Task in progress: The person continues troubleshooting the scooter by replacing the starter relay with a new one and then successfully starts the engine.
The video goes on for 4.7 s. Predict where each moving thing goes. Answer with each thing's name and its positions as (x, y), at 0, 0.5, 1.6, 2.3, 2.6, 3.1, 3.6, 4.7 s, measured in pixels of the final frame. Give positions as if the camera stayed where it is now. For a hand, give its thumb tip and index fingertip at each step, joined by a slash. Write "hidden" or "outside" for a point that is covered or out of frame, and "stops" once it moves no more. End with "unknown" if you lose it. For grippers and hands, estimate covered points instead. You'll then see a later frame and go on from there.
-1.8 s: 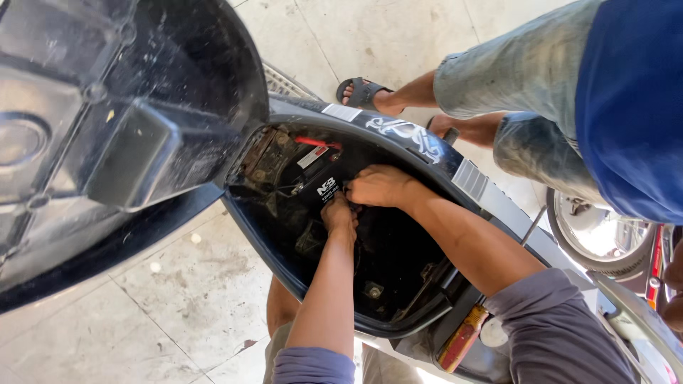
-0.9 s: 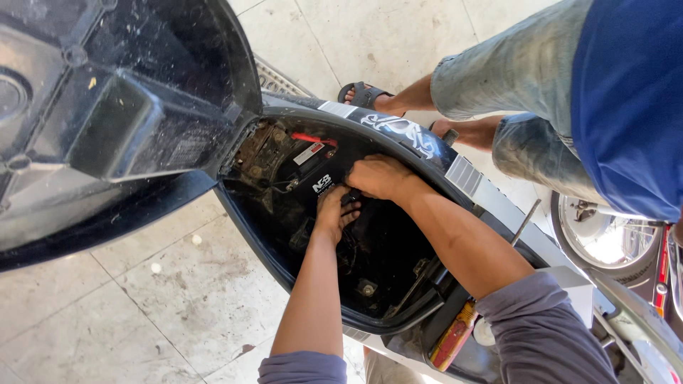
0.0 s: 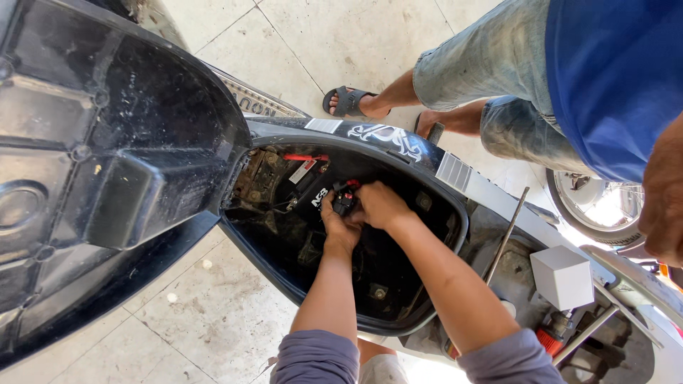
yellow and red handled screwdriver: (494, 267) (494, 267) (494, 267) (494, 267) (494, 267) (494, 267) (494, 267) (396, 275)
black starter relay with red wire: (345, 199) (346, 201) (346, 198) (348, 200) (349, 200) (350, 199) (358, 200) (359, 200)
left hand: (333, 193)/(348, 197) (332, 204)/(344, 202) (336, 201)/(348, 206) (335, 204)/(349, 210) (335, 204)/(349, 211) (345, 193)/(354, 200) (372, 207)/(365, 206) (375, 212)/(366, 209)
right hand: (352, 224)/(358, 209) (354, 219)/(358, 213) (360, 197)/(368, 206) (360, 209)/(369, 209) (362, 212)/(371, 207) (359, 200)/(365, 206) (458, 336)/(488, 320) (399, 307)/(401, 274)

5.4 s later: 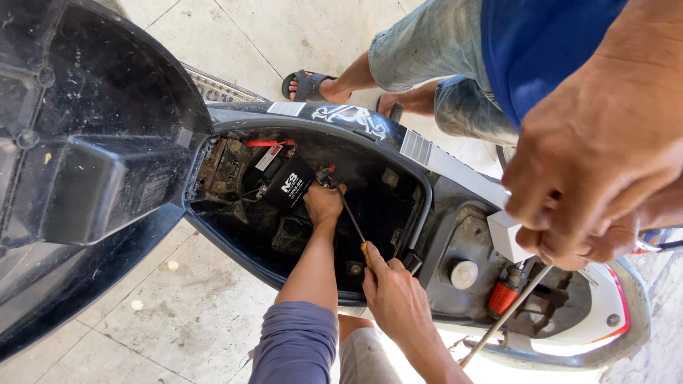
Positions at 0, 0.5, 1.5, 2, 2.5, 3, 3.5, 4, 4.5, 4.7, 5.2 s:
yellow and red handled screwdriver: (363, 241) (364, 234) (370, 241) (366, 239) (365, 238) (429, 261) (464, 277) (481, 273) stops
left hand: (343, 192)/(331, 192) (342, 192)/(331, 193) (341, 191)/(334, 186) (340, 190)/(332, 188) (336, 189)/(327, 187) (340, 194)/(330, 186) (337, 188)/(334, 180) (351, 186)/(330, 169) stops
right hand: (368, 277)/(370, 246) (366, 266)/(367, 239) (379, 275)/(378, 246) (373, 273)/(371, 245) (371, 271)/(369, 244) (439, 310)/(449, 275) (458, 318)/(481, 289) (429, 300)/(444, 273) (369, 245)/(366, 240) stops

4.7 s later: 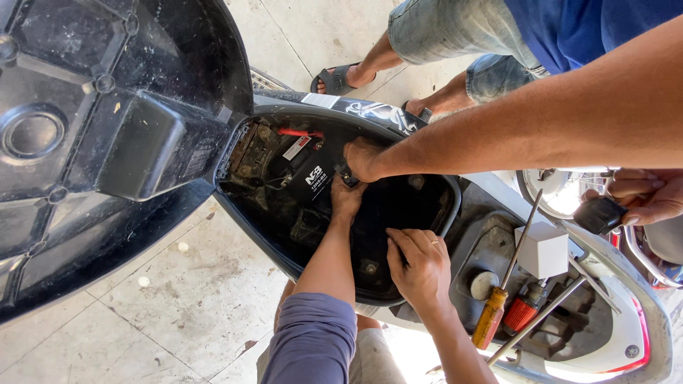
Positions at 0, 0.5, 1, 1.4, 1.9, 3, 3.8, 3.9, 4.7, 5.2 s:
left hand: (376, 181)/(357, 168) (375, 182)/(357, 170) (360, 180)/(358, 181) (352, 174)/(354, 182) (353, 172)/(354, 180) (349, 170)/(350, 178) (354, 164)/(352, 172) (354, 162)/(352, 170) stops
right hand: (391, 242)/(389, 238) (388, 243)/(385, 240) (386, 243)/(383, 240) (383, 243)/(382, 238) (368, 184)/(366, 189) (350, 175)/(352, 184) (358, 175)/(355, 188) (360, 177)/(356, 191) (353, 163)/(351, 170) (369, 178)/(365, 170)

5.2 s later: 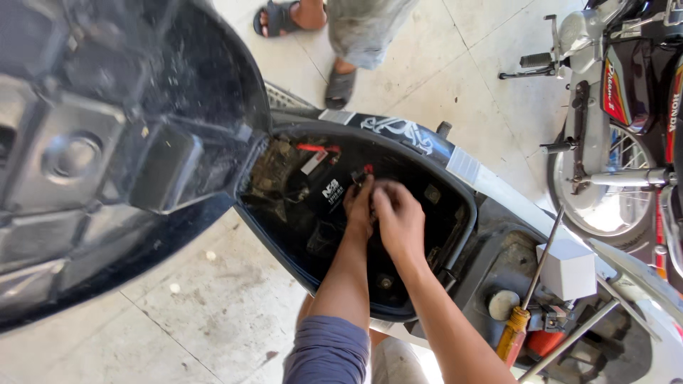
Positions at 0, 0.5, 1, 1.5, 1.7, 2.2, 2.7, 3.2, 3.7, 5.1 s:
black starter relay with red wire: (362, 180) (356, 188) (359, 185) (361, 189) stops
left hand: (375, 176)/(366, 183) (371, 188)/(367, 192) (373, 186)/(370, 192) (385, 193)/(371, 192) (381, 195)/(371, 190) (378, 195)/(367, 190) (374, 209)/(366, 193) (373, 210)/(366, 194) (375, 207)/(367, 195) (378, 204)/(368, 194)
right hand: (381, 193)/(378, 185) (384, 270)/(388, 272) (383, 267)/(388, 274) (384, 268)/(390, 230) (381, 269)/(389, 231) (377, 269)/(382, 232) (375, 269)/(379, 237) (377, 269)/(380, 241) (378, 268)/(381, 243) (378, 269)/(381, 246)

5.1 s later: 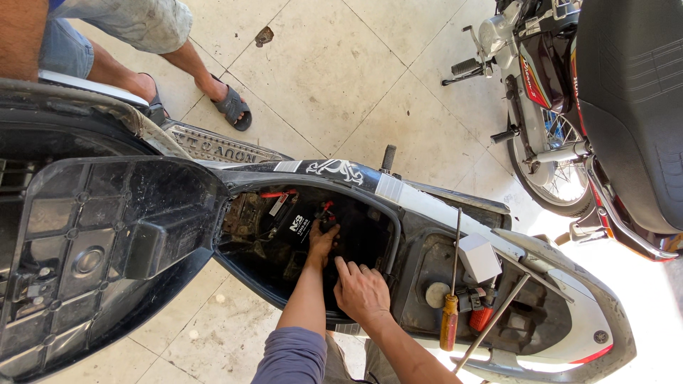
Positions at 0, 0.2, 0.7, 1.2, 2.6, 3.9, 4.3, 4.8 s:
left hand: (342, 227)/(332, 220) (341, 227)/(332, 220) (330, 216)/(325, 221) (337, 221)/(322, 217) (311, 215)/(328, 225) (310, 210)/(328, 226) (313, 210)/(323, 226) (317, 211)/(322, 229)
right hand: (340, 284)/(340, 265) (340, 284)/(340, 263) (341, 285)/(339, 265) (341, 286)/(340, 266) (328, 243)/(326, 239) (313, 215)/(318, 220) (313, 211)/(318, 218) (318, 214)/(320, 223)

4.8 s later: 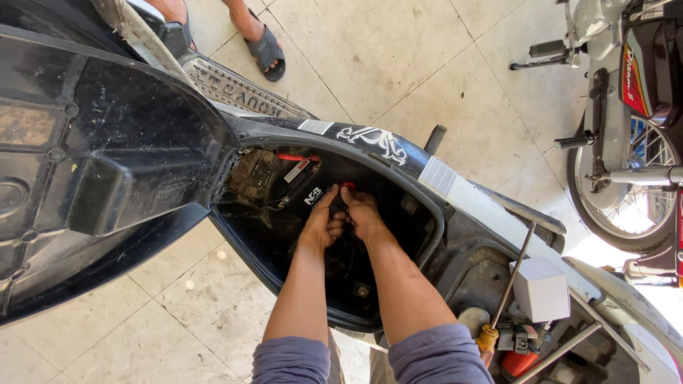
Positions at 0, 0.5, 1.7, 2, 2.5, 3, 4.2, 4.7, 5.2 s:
metal T-handle socket wrench: (555, 355) (555, 355) (555, 355) (555, 355) (555, 355) (555, 355) (527, 375) (547, 324) (569, 267)
left hand: (339, 185)/(341, 208) (337, 187)/(341, 210) (337, 207)/(339, 213) (336, 211)/(341, 212) (335, 211)/(342, 209) (340, 213)/(343, 210) (339, 218)/(329, 210) (360, 216)/(352, 203) (357, 216)/(348, 214)
right hand: (339, 189)/(339, 199) (333, 194)/(336, 199) (346, 183)/(341, 194) (344, 187)/(340, 196) (345, 189)/(346, 195) (348, 184)/(349, 186) outside unknown

